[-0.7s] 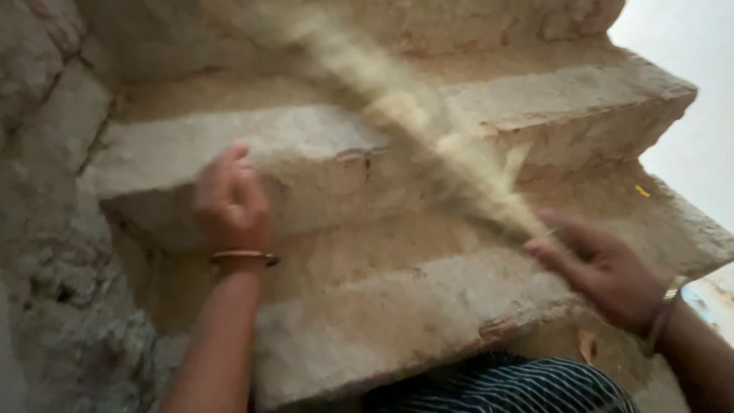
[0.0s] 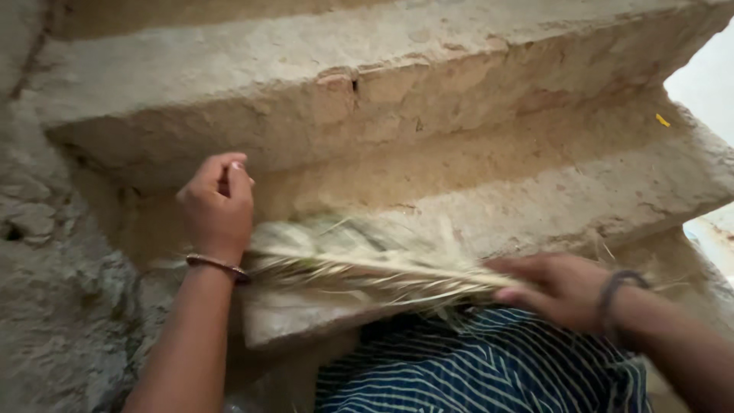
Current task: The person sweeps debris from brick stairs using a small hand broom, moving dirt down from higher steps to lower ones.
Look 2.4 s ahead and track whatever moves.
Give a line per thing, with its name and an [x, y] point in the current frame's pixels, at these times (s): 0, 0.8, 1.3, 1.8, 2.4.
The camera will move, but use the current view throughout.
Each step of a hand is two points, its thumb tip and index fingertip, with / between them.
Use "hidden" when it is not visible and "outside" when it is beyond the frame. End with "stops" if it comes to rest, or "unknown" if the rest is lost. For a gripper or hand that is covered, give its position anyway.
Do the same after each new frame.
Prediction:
straw hand broom: [396, 271] [526, 242] [617, 254] [668, 271] [684, 255]
left hand: [235, 164]/[241, 159] [373, 188]/[374, 174] [464, 194]/[463, 179] [474, 216]/[466, 194] [489, 212]/[479, 186]
right hand: [505, 294]/[490, 256] [614, 289]/[622, 272] [724, 322]/[726, 317] [728, 340]/[722, 355] outside

